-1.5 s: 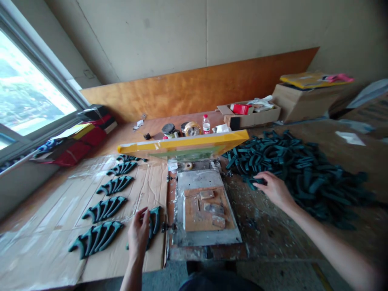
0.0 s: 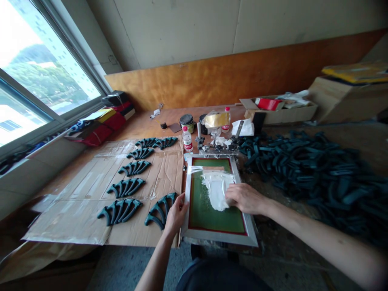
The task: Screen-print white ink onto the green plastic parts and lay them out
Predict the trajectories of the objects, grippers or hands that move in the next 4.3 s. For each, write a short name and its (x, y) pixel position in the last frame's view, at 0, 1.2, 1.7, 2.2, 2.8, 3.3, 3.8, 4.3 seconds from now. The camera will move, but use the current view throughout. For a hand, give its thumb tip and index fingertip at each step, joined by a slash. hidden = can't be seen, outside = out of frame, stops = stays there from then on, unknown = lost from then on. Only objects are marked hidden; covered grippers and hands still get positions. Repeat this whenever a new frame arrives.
screen-printing frame with green mesh: (216, 198) (229, 134) (229, 134) (229, 134) (221, 198) (215, 198) (216, 198) (229, 166)
small squeegee: (227, 192) hidden hidden hidden (222, 162) (226, 201) (225, 195) (219, 145)
green plastic handle: hidden (218, 192) (184, 205) (152, 218) (149, 219) (146, 221) stops
green plastic handle: hidden hidden (323, 178) (281, 180) hidden hidden hidden (226, 196)
left hand: (187, 202)/(186, 194) (208, 194)/(214, 199) unknown
right hand: (231, 200)/(230, 206) (221, 198)/(222, 199) (323, 183)/(308, 175) (288, 188)/(278, 179) (250, 180)/(242, 176) (231, 201)/(227, 205) (225, 199)/(220, 198) unknown

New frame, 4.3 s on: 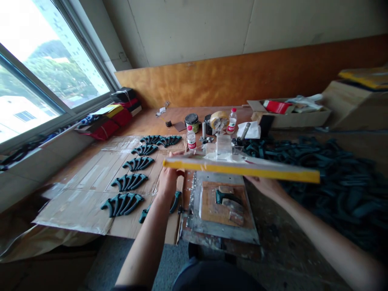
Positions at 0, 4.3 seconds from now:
small squeegee: (224, 145) (221, 173)

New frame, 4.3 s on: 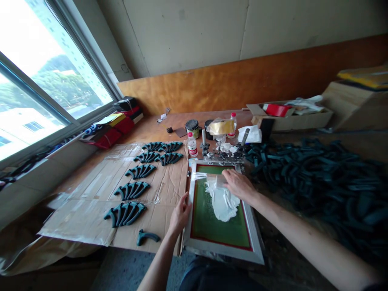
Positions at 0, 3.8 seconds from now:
small squeegee: (222, 180) (223, 158)
right hand: (226, 184)/(222, 177) (260, 183)/(254, 180)

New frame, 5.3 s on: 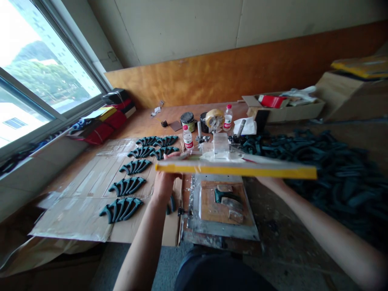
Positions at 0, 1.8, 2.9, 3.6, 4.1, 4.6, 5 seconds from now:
screen-printing frame with green mesh: (230, 166) (222, 197) (217, 200) (231, 138) stops
small squeegee: (221, 144) (221, 144) (211, 178) hidden hidden hidden hidden
green plastic handle: hidden hidden hidden (224, 194) (161, 216) (157, 210) (157, 211)
green plastic handle: hidden hidden hidden hidden (254, 163) (267, 175) (225, 197)
left hand: (167, 155)/(180, 156) (176, 183)/(182, 182) (187, 197)/(182, 189) (177, 158)/(184, 156) (164, 211)/(169, 214) (161, 208)/(162, 226) (167, 152)/(174, 155)
right hand: (243, 165)/(244, 164) (249, 176)/(242, 174) (221, 186)/(213, 176) (229, 194)/(233, 196) (252, 172)/(251, 174) (267, 172)/(265, 172) (225, 199)/(221, 196)

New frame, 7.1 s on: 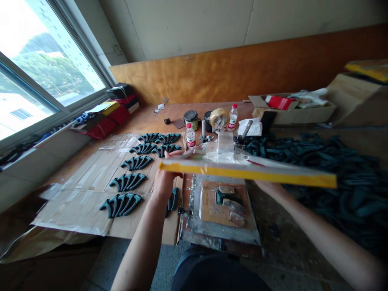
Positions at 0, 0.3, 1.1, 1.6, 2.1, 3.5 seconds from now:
screen-printing frame with green mesh: (239, 168) (242, 139) (242, 139) (242, 139) (242, 139) (219, 202)
small squeegee: (226, 143) hidden hidden hidden hidden (223, 172)
green plastic handle: (175, 198) (175, 198) (175, 198) (175, 197) (177, 174) (174, 163)
green plastic handle: (170, 202) (170, 202) (170, 202) (170, 199) (171, 173) (168, 163)
green plastic handle: (162, 202) (162, 202) (162, 202) (163, 202) (164, 173) (163, 164)
green plastic handle: (156, 210) (156, 210) (156, 210) (157, 209) (156, 175) (158, 165)
green plastic handle: (228, 197) (223, 191) (150, 218) (150, 217) (150, 180) (153, 167)
green plastic handle: hidden hidden hidden (249, 195) (224, 194) hidden
left hand: (167, 152)/(182, 155) (197, 176)/(205, 181) (155, 210)/(160, 221) (176, 206)/(167, 201) (174, 185)/(169, 178) (188, 195)/(184, 184)
right hand: (246, 169)/(248, 172) (227, 196)/(230, 200) unknown

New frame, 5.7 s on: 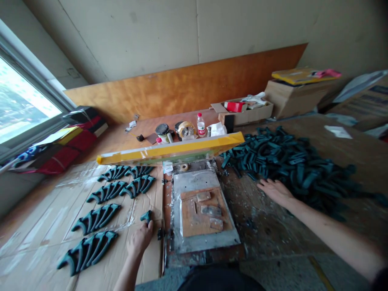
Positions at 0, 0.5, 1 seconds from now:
screen-printing frame with green mesh: (174, 150) (174, 150) (190, 210)
green plastic handle: (262, 186) (217, 197) hidden
right hand: (268, 189)/(258, 186) (222, 195)/(219, 194) unknown

